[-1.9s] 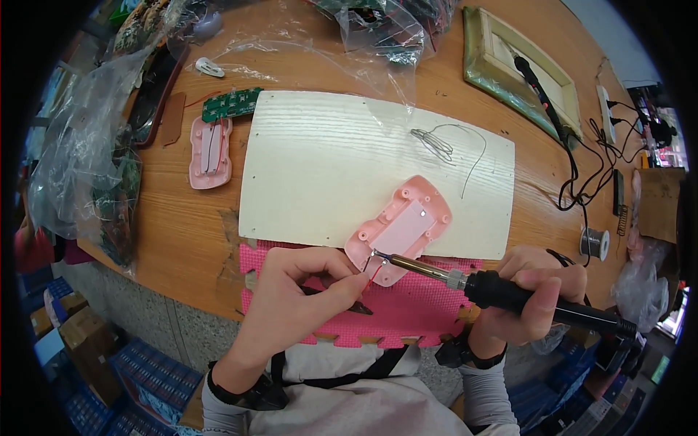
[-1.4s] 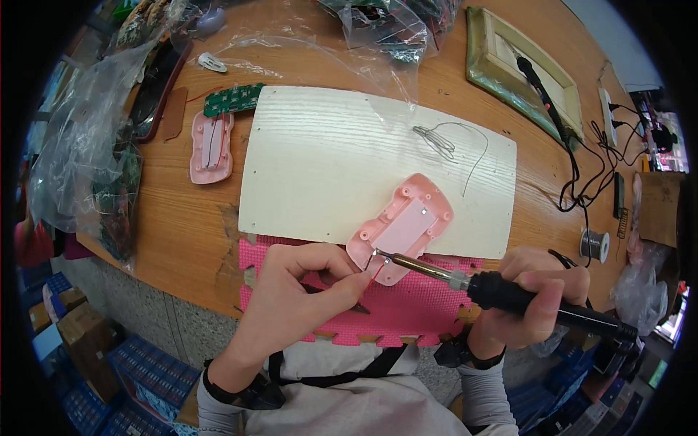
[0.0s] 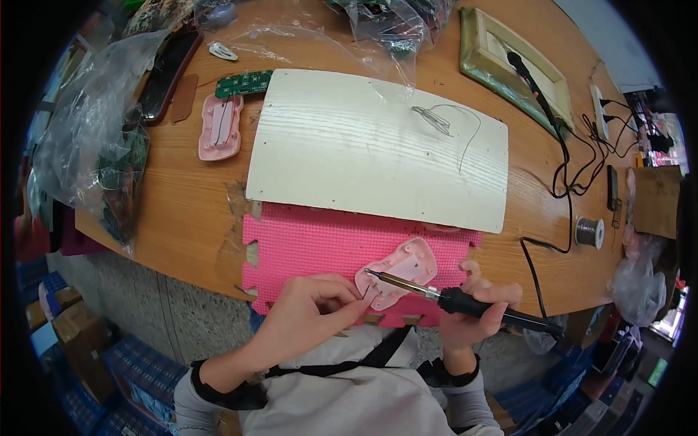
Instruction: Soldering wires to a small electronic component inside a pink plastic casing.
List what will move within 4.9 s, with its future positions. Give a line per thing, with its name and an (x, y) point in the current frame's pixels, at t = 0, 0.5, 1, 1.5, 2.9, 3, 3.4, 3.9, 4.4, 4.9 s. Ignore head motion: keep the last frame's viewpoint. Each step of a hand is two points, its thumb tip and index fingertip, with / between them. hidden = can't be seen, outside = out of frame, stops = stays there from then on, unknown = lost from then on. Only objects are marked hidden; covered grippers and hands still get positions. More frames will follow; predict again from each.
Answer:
pink plastic casing: (397, 274) (332, 290) (361, 288) (370, 269) (374, 255) stops
black-handled soldering iron: (464, 303) (461, 294) (449, 297) (426, 268) (450, 317) (449, 318) (445, 316) (447, 315) (451, 306) (451, 304)
small green circuit board with wires: hidden hidden (309, 332) (329, 334) hidden hidden hidden hidden hidden hidden
left hand: (361, 305)/(359, 310) (278, 301)/(286, 302) (302, 295)/(314, 304) (342, 309)/(353, 306) (358, 305)/(361, 311) (359, 305)/(362, 310) unknown
right hand: (505, 305)/(483, 296) (507, 299)/(483, 291) (489, 307)/(465, 300) (462, 285)/(445, 267) (476, 343)/(470, 314) (475, 343)/(469, 314) (474, 339)/(469, 310) (475, 337)/(468, 307) (484, 316)/(471, 297) (486, 310)/(473, 296)

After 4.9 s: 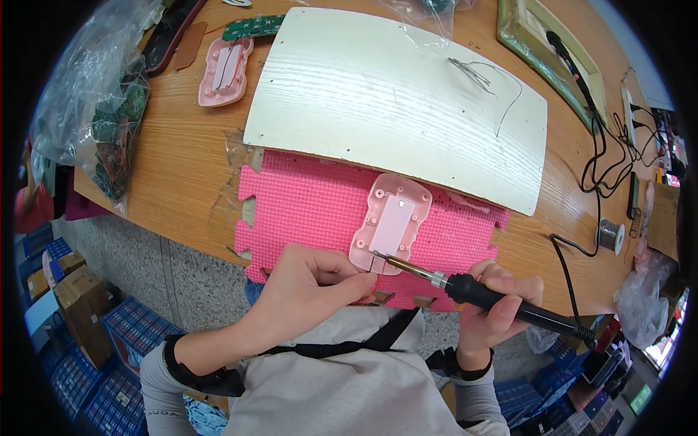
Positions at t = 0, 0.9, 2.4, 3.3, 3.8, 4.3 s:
black-handled soldering iron: (474, 292) (482, 301) (571, 222) (497, 298) (482, 286) (481, 284)
right hand: (514, 305)/(498, 286) (517, 323)/(505, 293) (605, 234)/(585, 215) (547, 307)/(516, 281) (516, 285)/(492, 269) (518, 279)/(493, 270)

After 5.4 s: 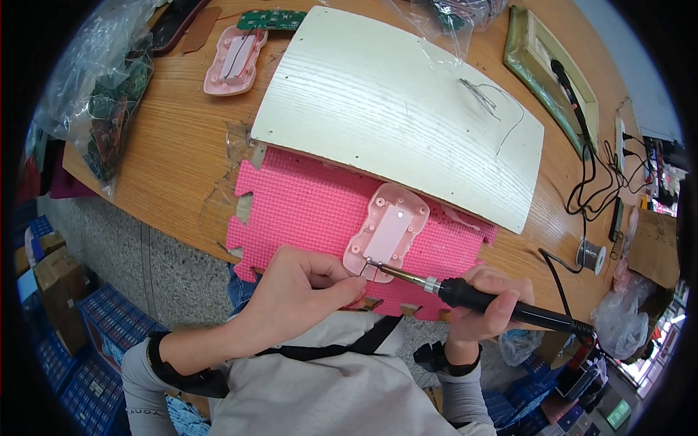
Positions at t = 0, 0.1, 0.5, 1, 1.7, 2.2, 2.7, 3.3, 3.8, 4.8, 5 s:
black-handled soldering iron: (471, 296) (470, 297) (471, 295) (502, 304) (590, 240) (563, 237) (558, 235) (488, 311) (463, 303) (484, 306) (483, 305)
right hand: (511, 296)/(486, 284) (506, 294)/(483, 285) (508, 292)/(483, 285) (553, 312)/(520, 293) (613, 260)/(600, 238) (576, 241)/(575, 232) (574, 240)/(572, 233) (513, 322)/(510, 297) (473, 313)/(482, 291) (505, 316)/(507, 296) (505, 319)/(506, 293)

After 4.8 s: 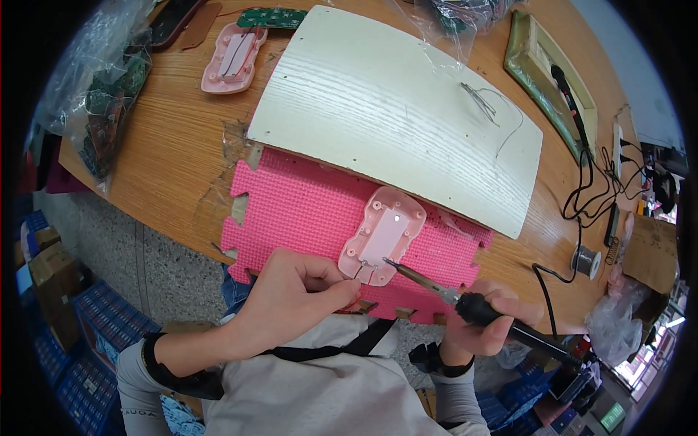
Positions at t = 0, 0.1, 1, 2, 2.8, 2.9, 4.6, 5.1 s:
black-handled soldering iron: (480, 311) (479, 310) (460, 305) (448, 317) (458, 316) (462, 311) (452, 315) (458, 309)
right hand: (501, 322)/(503, 301) (501, 325)/(502, 299) (478, 307)/(480, 293) (458, 342)/(473, 315) (475, 334)/(480, 308) (479, 324)/(481, 300) (468, 330)/(476, 306) (476, 323)/(479, 300)

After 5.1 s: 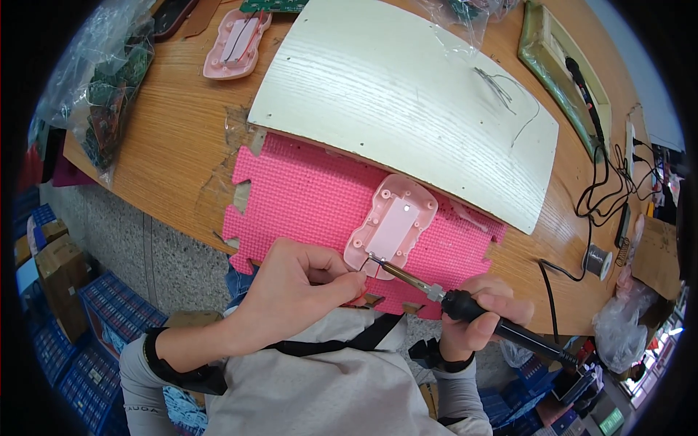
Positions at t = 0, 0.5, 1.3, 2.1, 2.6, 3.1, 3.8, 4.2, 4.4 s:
black-handled soldering iron: (468, 307) (464, 308) (471, 312) (468, 313) (470, 311) (499, 316) (574, 240) (572, 235) (557, 286)
right hand: (487, 323)/(490, 298) (479, 321)/(488, 299) (489, 332)/(495, 305) (485, 327)/(491, 303) (489, 323)/(492, 303) (517, 326)/(517, 305) (589, 252)/(590, 240) (594, 245)/(589, 239) (588, 294)/(578, 281)

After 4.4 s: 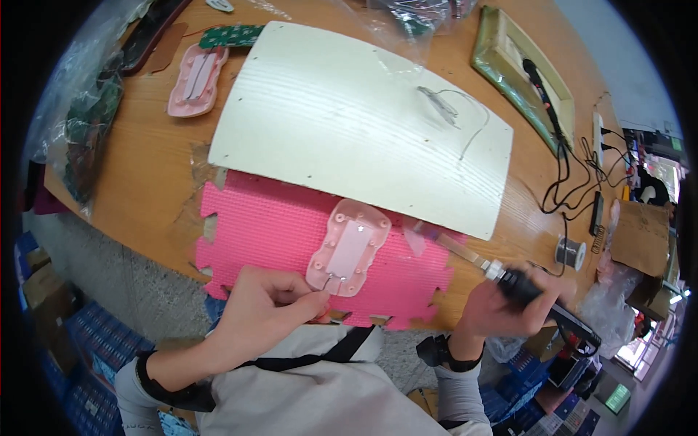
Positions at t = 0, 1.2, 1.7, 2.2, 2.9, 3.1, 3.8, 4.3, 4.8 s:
pink plastic casing: (349, 246) (349, 246) (349, 246) (349, 246) (350, 243) (354, 244) (165, 40) stops
black-handled soldering iron: (518, 287) (425, 316) (434, 316) (435, 315) (501, 295) (503, 297) (501, 292) (499, 284) (593, 301)
left hand: (322, 297)/(321, 309) (325, 299)/(326, 307) (325, 299)/(326, 309) (324, 299)/(325, 309) (349, 302)/(328, 258) (341, 291)/(333, 250) (159, 144)/(106, 99) (166, 215)/(153, 198) (165, 214)/(158, 200)
right hand: (552, 291)/(540, 279) (438, 330)/(448, 306) (453, 334)/(459, 306) (455, 331)/(462, 305) (527, 313)/(517, 296) (528, 310)/(520, 295) (524, 303)/(516, 289) (523, 298)/(516, 287) (586, 329)/(594, 308)

